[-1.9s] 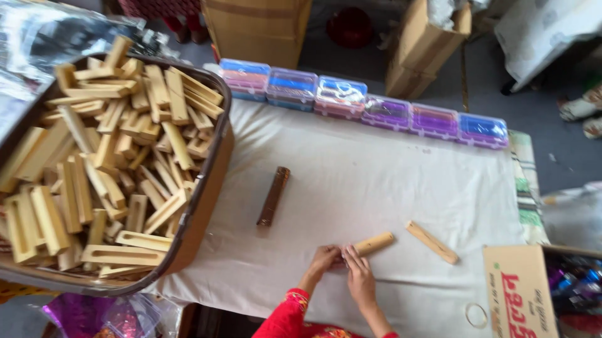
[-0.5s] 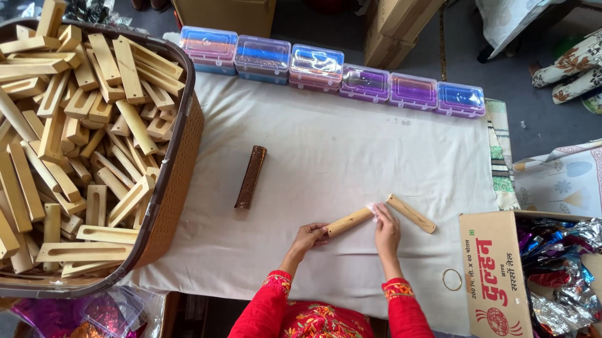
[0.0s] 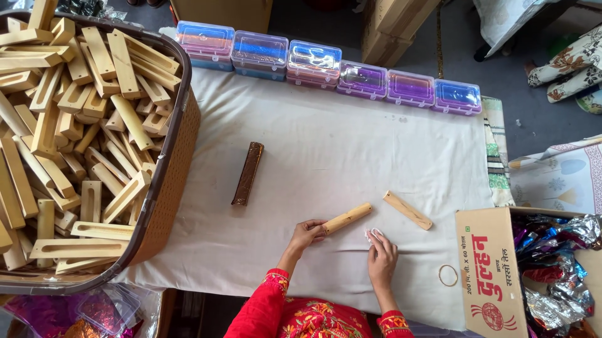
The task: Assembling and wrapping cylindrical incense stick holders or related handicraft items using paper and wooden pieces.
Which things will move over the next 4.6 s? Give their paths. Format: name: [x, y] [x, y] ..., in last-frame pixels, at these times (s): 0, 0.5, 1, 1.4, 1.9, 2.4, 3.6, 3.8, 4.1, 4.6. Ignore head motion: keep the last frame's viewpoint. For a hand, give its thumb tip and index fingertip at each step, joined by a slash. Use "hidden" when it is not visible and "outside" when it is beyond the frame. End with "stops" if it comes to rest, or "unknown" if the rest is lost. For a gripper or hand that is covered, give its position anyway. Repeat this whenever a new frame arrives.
small pale pink cloth: [373, 235] [371, 235] [334, 221] [337, 227] [338, 228] [340, 225] [339, 227] [365, 218] [347, 226] [349, 224]
left hand: [323, 226]/[326, 223] [323, 230]/[317, 212] [328, 232]/[325, 223] [326, 228]/[327, 223] stops
right hand: [373, 245]/[369, 232] [373, 243]/[370, 233] [339, 233]/[335, 224] [340, 233]/[339, 226] [338, 231]/[338, 226] [342, 225]/[343, 222] [344, 236]/[336, 225] [363, 229]/[361, 218] [347, 233]/[347, 226] [351, 235]/[349, 224]

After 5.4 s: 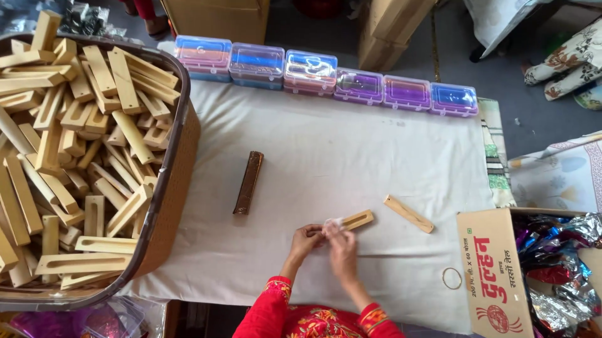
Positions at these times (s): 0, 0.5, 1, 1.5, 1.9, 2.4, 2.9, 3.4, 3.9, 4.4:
grooved wooden holder half: [350, 223] [351, 224] [350, 224] [346, 226] [347, 223] [338, 227] [341, 226] [340, 225] [338, 224] [343, 227]
rounded wooden holder half: [409, 214] [409, 214] [409, 214] [409, 214] [407, 216] [338, 221] [341, 221] [339, 220] [338, 219] [343, 222]
small pale pink cloth: [333, 224] [335, 225] [340, 226] [432, 221] [448, 227] stops
left hand: [324, 231]/[325, 227] [324, 232]/[325, 228] [325, 232]/[325, 227] [324, 231]/[323, 226] [322, 237]/[317, 217] [321, 241]/[320, 215] [319, 234]/[321, 219] [316, 227]/[314, 212] [318, 225]/[315, 211] [316, 229]/[319, 216]
right hand: [334, 242]/[328, 226] [342, 240]/[336, 227] [343, 238]/[339, 230] [425, 226]/[427, 214] [401, 219]/[408, 206] [348, 222]/[344, 214] [354, 229]/[353, 204] [357, 227]/[354, 212] [356, 227]/[353, 212] [359, 230]/[359, 215]

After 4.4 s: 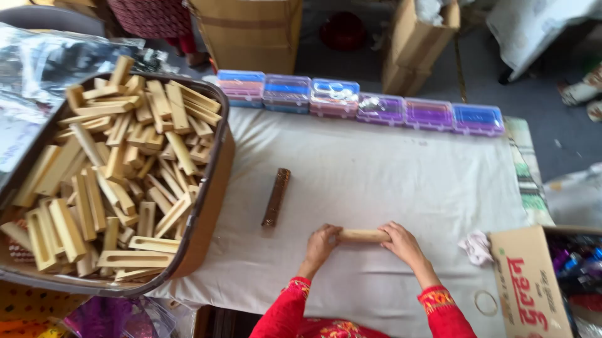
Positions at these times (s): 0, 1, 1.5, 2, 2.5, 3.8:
red and silver foil wrapper: [585, 305] [585, 305] [585, 305] [585, 305] [597, 288] [421, 243]
left hand: [337, 241]/[340, 227] [339, 247]/[336, 224] [333, 243]/[325, 221] [326, 239]/[320, 227] [326, 236]/[323, 228] [328, 229]/[327, 225]
right hand: [381, 244]/[380, 228] [384, 250]/[393, 216] [485, 251]/[508, 240] [572, 288]/[583, 288] [554, 278]/[564, 286] [398, 254]/[389, 227]

